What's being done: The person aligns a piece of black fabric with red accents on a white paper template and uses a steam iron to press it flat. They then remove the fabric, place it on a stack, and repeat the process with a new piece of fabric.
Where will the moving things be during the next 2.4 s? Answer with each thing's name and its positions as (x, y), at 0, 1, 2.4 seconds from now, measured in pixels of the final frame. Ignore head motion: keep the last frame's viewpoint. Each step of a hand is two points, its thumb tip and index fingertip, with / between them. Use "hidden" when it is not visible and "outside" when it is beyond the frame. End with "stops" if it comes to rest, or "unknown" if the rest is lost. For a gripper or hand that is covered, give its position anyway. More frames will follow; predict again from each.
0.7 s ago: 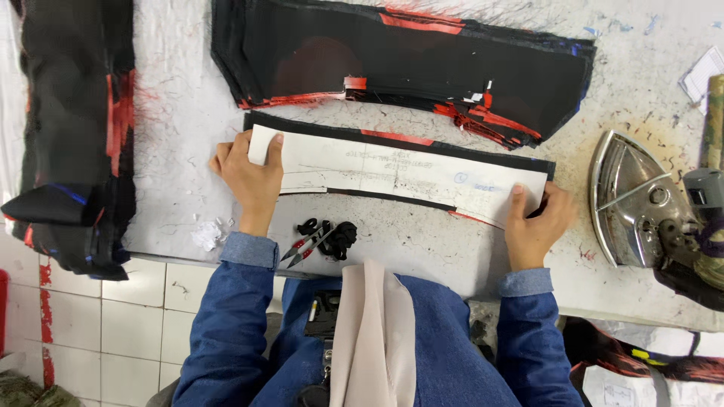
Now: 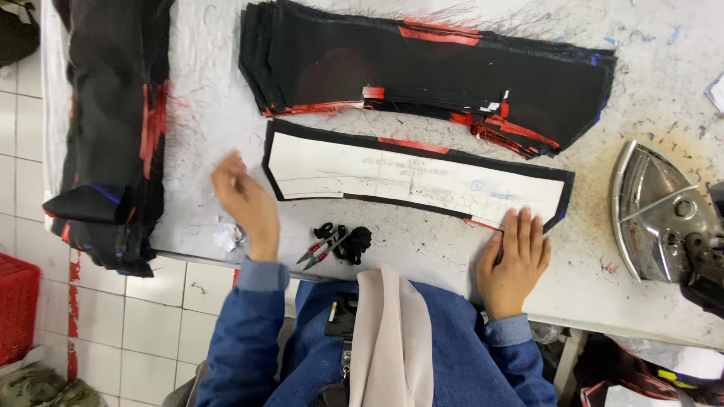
red-handled thread snips with black cord: (336, 244) (336, 244) (373, 265)
left hand: (238, 167)/(239, 159) (329, 201)/(330, 184) (350, 260)/(367, 251)
right hand: (498, 235)/(510, 211) (496, 239)/(524, 218) (436, 237)/(414, 227)

